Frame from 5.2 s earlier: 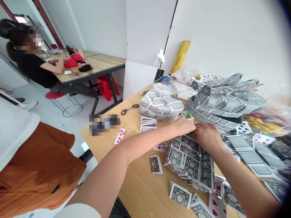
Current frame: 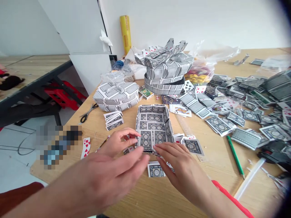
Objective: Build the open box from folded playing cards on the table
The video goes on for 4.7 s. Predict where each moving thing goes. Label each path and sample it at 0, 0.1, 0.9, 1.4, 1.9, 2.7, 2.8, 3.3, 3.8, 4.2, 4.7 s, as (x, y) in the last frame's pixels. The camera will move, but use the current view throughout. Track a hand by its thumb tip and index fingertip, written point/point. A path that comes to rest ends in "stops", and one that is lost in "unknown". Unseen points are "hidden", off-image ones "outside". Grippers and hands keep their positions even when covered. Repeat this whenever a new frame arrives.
open box of playing cards: (154, 127) (154, 127) (149, 128) (144, 129) (145, 129) (149, 129) (149, 128) (149, 129) (147, 129) stops
left hand: (137, 140)/(145, 141) (137, 139)/(142, 137) (138, 138)/(140, 135) (130, 140)/(136, 136) (135, 141)/(137, 136) (137, 141)/(138, 137) (137, 141)/(138, 137) (135, 139)/(138, 136) (135, 143)/(137, 136) (134, 145)/(137, 136) (134, 152)/(137, 136)
right hand: (160, 156)/(152, 150) (156, 155)/(151, 147) (139, 149)/(135, 145) (138, 151)/(134, 149) (136, 152)/(133, 150) (144, 150)/(140, 150) (143, 151)/(139, 150) (140, 149)/(138, 147) (137, 149)/(137, 153) (137, 149)/(137, 153) (138, 150)/(135, 150)

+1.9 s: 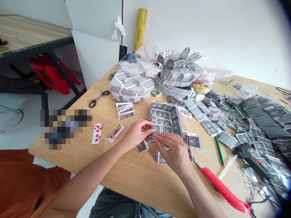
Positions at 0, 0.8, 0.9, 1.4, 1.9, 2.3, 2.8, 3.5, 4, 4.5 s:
left hand: (155, 130)/(154, 126) (156, 131)/(155, 128) (156, 131)/(155, 128) (153, 129)/(154, 127) (153, 132)/(154, 127) (152, 134)/(155, 127) (153, 140)/(154, 127) (154, 136)/(154, 128) (155, 134)/(151, 129) (156, 134)/(151, 130)

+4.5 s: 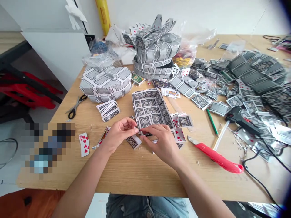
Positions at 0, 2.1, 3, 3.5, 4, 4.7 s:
black smartphone: (51, 149) (51, 149) (53, 144) (57, 140) (56, 140) (49, 148)
left hand: (140, 130)/(135, 126) (74, 188)/(86, 172) (57, 153)/(46, 141) (60, 145)/(52, 134) (65, 142)/(45, 131) (138, 127)/(138, 127)
right hand: (141, 135)/(140, 132) (161, 145)/(156, 141) (165, 142)/(160, 139) (189, 145)/(179, 142) (174, 140)/(166, 137) (141, 132)/(139, 130)

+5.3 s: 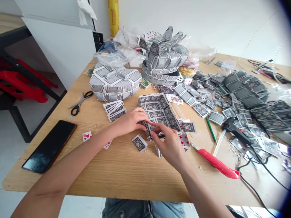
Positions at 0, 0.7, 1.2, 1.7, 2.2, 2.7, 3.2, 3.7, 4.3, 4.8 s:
open box of playing cards: (159, 114) (155, 115) (154, 116) (153, 121) (156, 123) stops
black-patterned card piece: (177, 148) (177, 148) (177, 148) (181, 148) (198, 153) (187, 151) (167, 144) (162, 141) (160, 140) (196, 137)
left hand: (147, 130)/(151, 124) (151, 133)/(151, 133) (150, 132)/(152, 132) (158, 142)/(160, 141) (155, 143)/(161, 138) (157, 144)/(159, 140) (154, 142)/(154, 138) (154, 142)/(153, 138) (154, 142)/(153, 137) (147, 137)/(150, 133)
right hand: (152, 132)/(150, 126) (152, 136)/(155, 139) (188, 143)/(184, 139) (186, 152)/(181, 146) (205, 147)/(198, 139) (196, 157)/(187, 138) (170, 147)/(166, 136) (167, 144)/(162, 137) (162, 143)/(158, 137) (198, 140)/(196, 130)

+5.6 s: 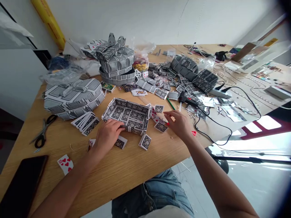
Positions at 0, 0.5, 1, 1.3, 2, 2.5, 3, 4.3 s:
folded queen of hearts card: (91, 145) (87, 153) (90, 145) (114, 147) (127, 150) (127, 167) stops
left hand: (123, 127)/(124, 126) (85, 142)/(87, 140) (91, 151)/(89, 146) (111, 152)/(113, 141) (120, 145)/(121, 142) (121, 164)/(123, 166) (118, 168)/(126, 165) (122, 178)/(124, 167)
right hand: (165, 115)/(162, 114) (129, 159)/(123, 160) (113, 149)/(107, 143) (119, 152)/(114, 137) (129, 147)/(128, 147) (130, 160)/(131, 163) (133, 162)/(132, 163) (135, 170)/(135, 169)

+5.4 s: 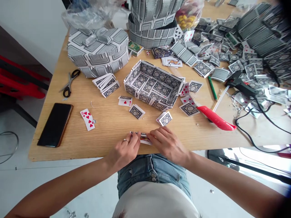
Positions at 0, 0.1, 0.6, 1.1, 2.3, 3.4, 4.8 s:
folded queen of hearts card: (144, 139) (143, 139) (143, 139) (143, 139) (146, 137) (152, 133) (152, 133)
left hand: (134, 140)/(140, 134) (134, 140)/(140, 134) (136, 141)/(140, 134) (135, 142)/(141, 135) (145, 131)/(146, 133) (151, 126)/(151, 132) (152, 126)/(155, 127)
right hand: (151, 140)/(148, 137) (150, 141)/(147, 139) (148, 141)/(148, 142) (151, 142)/(148, 143) (152, 133)/(147, 131) (153, 127)/(150, 132) (164, 135)/(157, 133)

